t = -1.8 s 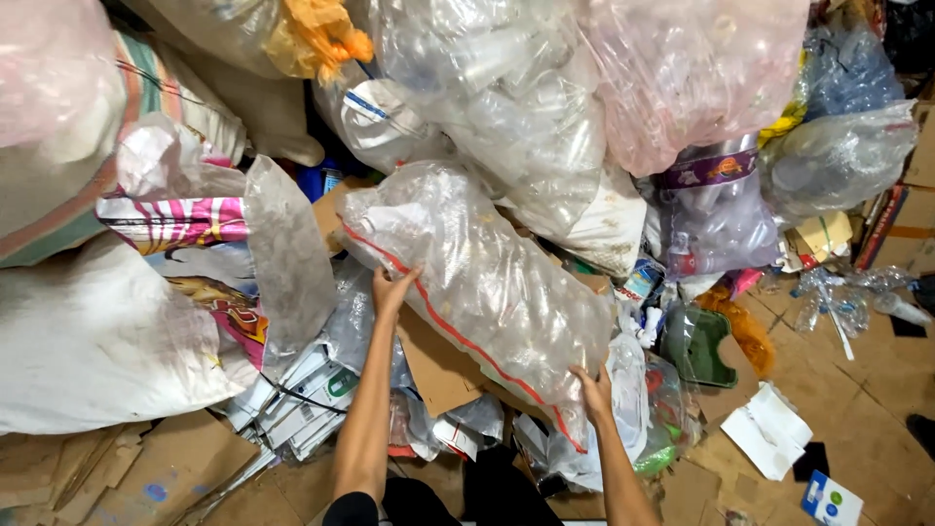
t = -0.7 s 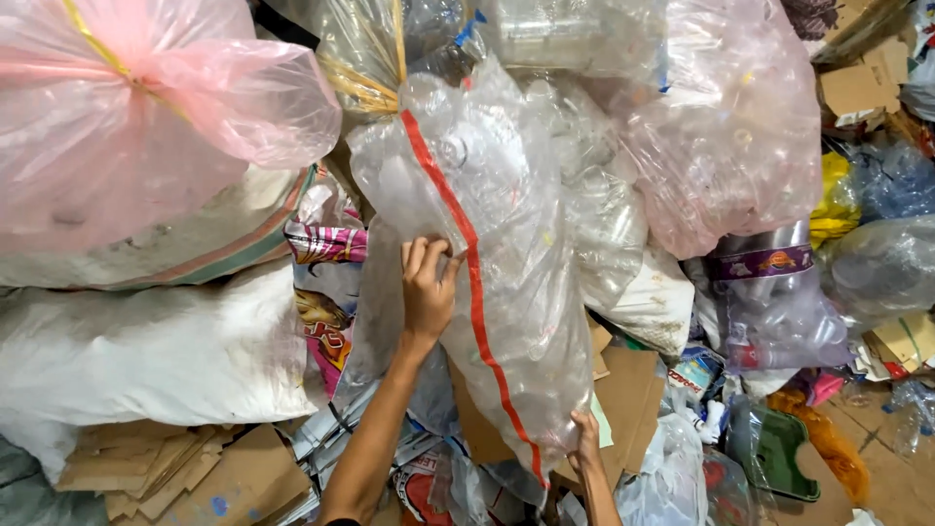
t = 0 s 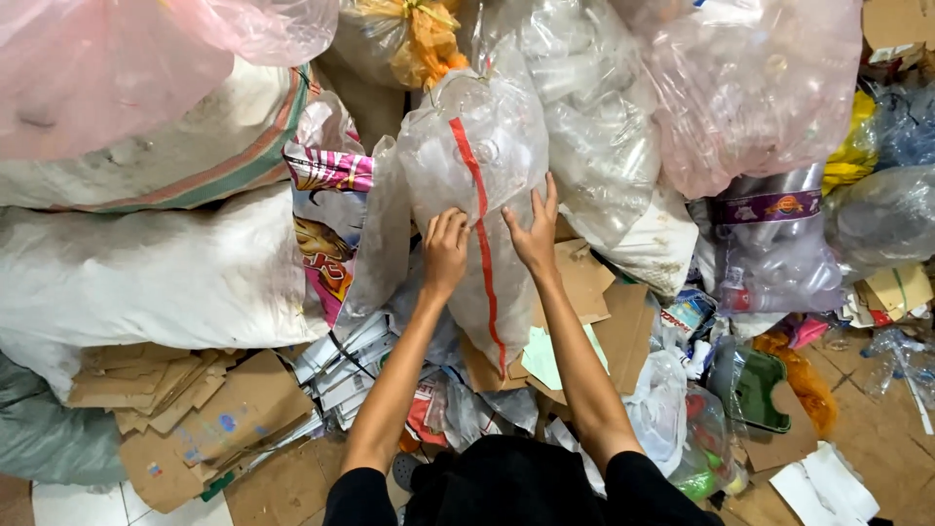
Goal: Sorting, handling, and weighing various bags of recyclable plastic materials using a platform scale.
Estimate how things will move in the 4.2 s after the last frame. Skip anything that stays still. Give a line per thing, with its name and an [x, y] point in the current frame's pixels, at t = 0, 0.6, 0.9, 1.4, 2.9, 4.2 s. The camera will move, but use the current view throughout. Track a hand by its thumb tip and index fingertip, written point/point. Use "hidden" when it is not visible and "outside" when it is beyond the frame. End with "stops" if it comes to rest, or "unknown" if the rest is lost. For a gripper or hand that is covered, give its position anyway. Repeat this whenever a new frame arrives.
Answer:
clear bag of plastic cups with red stripe: [476, 205] [478, 209] [493, 208] [535, 206] [792, 198] hidden
left hand: [466, 228]/[463, 218] [485, 245]/[468, 223] [489, 248]/[454, 225] [516, 301]/[479, 303] [533, 208]/[565, 185] outside
right hand: [504, 214]/[533, 187] [466, 219]/[511, 159] [495, 194]/[518, 139] [559, 192]/[597, 144] outside unknown

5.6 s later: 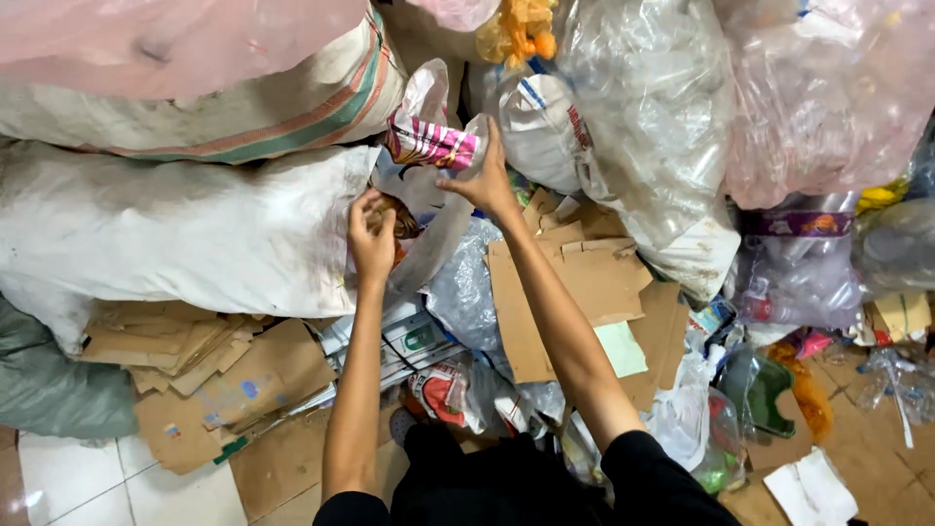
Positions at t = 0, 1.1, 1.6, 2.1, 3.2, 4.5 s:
pink printed rice sack with cartoon: [427, 183] [475, 254] [550, 313] [494, 459] outside outside
left hand: [394, 211]/[380, 195] [463, 287]/[423, 202] [514, 368]/[528, 308] [500, 489]/[513, 480] outside outside
right hand: [440, 182]/[490, 117] [519, 204]/[537, 189] [527, 325]/[550, 313] [485, 464]/[513, 471] outside outside

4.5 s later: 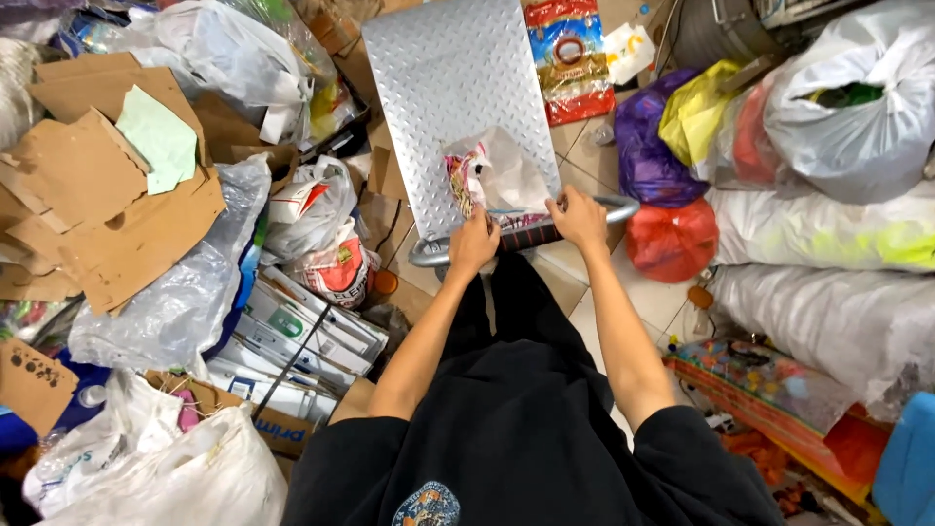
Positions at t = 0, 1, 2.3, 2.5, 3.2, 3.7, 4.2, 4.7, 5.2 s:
pink printed rice sack with cartoon: [494, 183] [543, 237] [564, 402] [582, 410] [643, 477] outside outside outside outside
metal platform scale with handle: [460, 124] [534, 187] [552, 358] [569, 375] [629, 453] [644, 525] outside outside outside
left hand: [496, 227]/[484, 223] [523, 279]/[512, 257] [550, 428]/[537, 415] [563, 436]/[550, 425] [635, 504]/[619, 493] outside outside outside outside
right hand: [548, 201]/[561, 204] [572, 259]/[585, 235] [608, 409]/[603, 397] [624, 421]/[619, 410] [684, 475]/[677, 464] outside outside outside outside

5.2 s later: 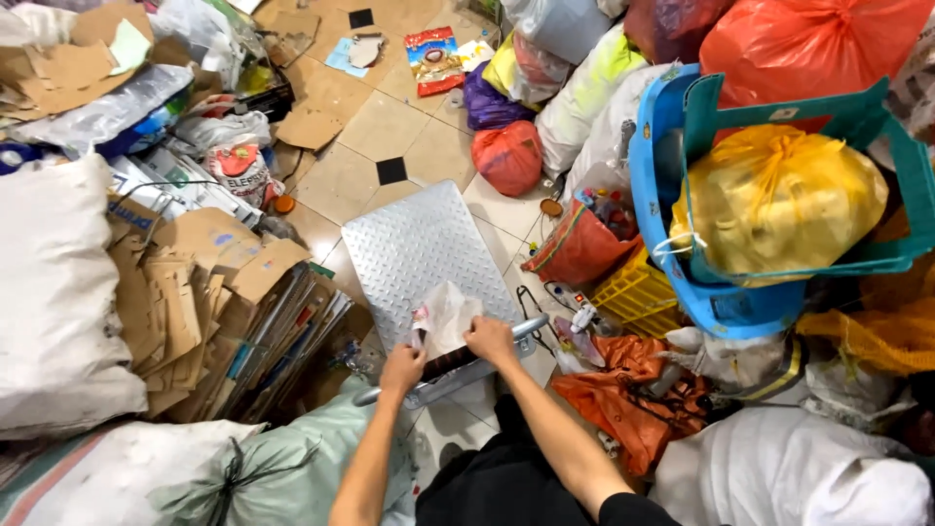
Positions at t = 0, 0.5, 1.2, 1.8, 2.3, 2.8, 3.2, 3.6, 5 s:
pink printed rice sack with cartoon: [444, 321] [456, 376] [473, 431] [527, 508] outside outside outside outside outside
metal platform scale with handle: [427, 275] [431, 329] [472, 365] [523, 442] outside outside outside outside outside
left hand: [424, 348]/[421, 355] [444, 406]/[442, 408] [443, 463]/[429, 465] outside outside outside outside outside outside
right hand: [466, 331]/[475, 329] [489, 379]/[496, 375] [499, 451]/[506, 450] [558, 525]/[562, 518] outside outside outside outside outside

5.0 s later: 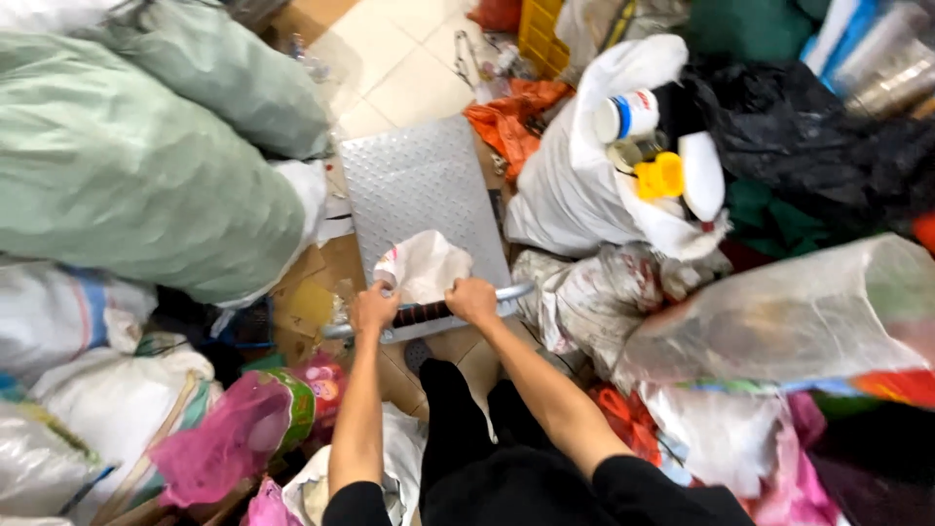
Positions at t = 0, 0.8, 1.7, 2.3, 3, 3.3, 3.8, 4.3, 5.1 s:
pink printed rice sack with cartoon: [422, 269] [442, 317] [431, 332] [420, 294] [389, 259] [386, 254] [385, 249] [297, 259] [225, 325]
metal platform scale with handle: [421, 205] [428, 240] [413, 268] [403, 236] [389, 210] [387, 205] stops
left hand: [398, 294]/[390, 288] [430, 353]/[415, 331] [413, 369]/[407, 365] [392, 323]/[388, 314] [342, 271]/[334, 254] [351, 266]/[333, 250] [351, 244]/[348, 241] [263, 271]/[267, 277] [200, 346]/[204, 347]
right hand: [448, 292]/[456, 295] [476, 344]/[479, 318] [466, 359]/[466, 357] [456, 311]/[446, 281] [432, 269]/[442, 267] [441, 264]/[450, 260] [377, 200]/[380, 201] [259, 207]/[259, 208] [157, 291]/[155, 292]

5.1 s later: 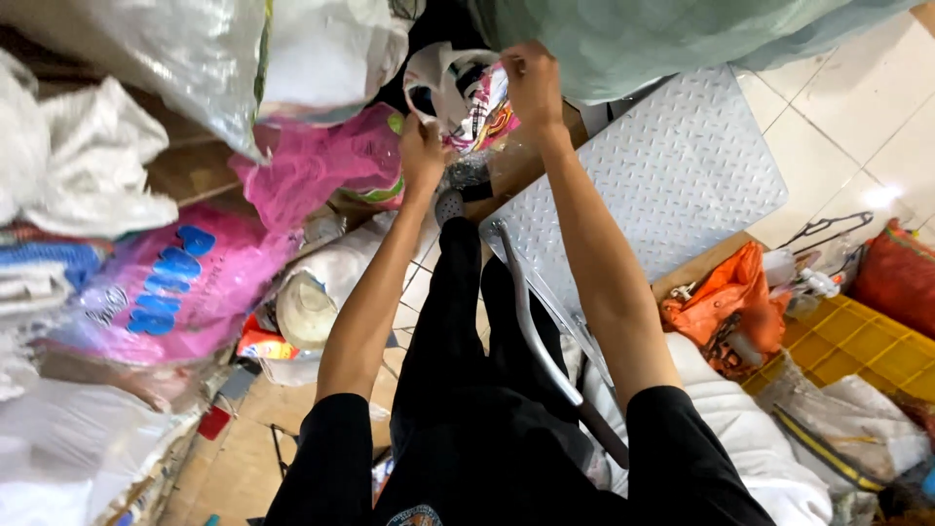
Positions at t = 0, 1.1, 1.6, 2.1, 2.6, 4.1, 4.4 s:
pink printed rice sack with cartoon: [460, 99] [471, 80] stops
white sack holding orange tin and scrap: [307, 307] [307, 307] [307, 307] [305, 322] [320, 319] [324, 415] [306, 453]
left hand: [432, 122]/[431, 120] [391, 339]/[379, 331] [321, 397]/[309, 396] [287, 372]/[277, 371] [289, 362]/[294, 363] [261, 451]/[276, 455] [218, 493]/[230, 505]
right hand: [505, 61]/[502, 59] [415, 326]/[402, 304] [400, 352]/[401, 332] [311, 279]/[333, 259] [355, 283]/[367, 279] [401, 359]/[404, 371] [415, 396]/[420, 414]

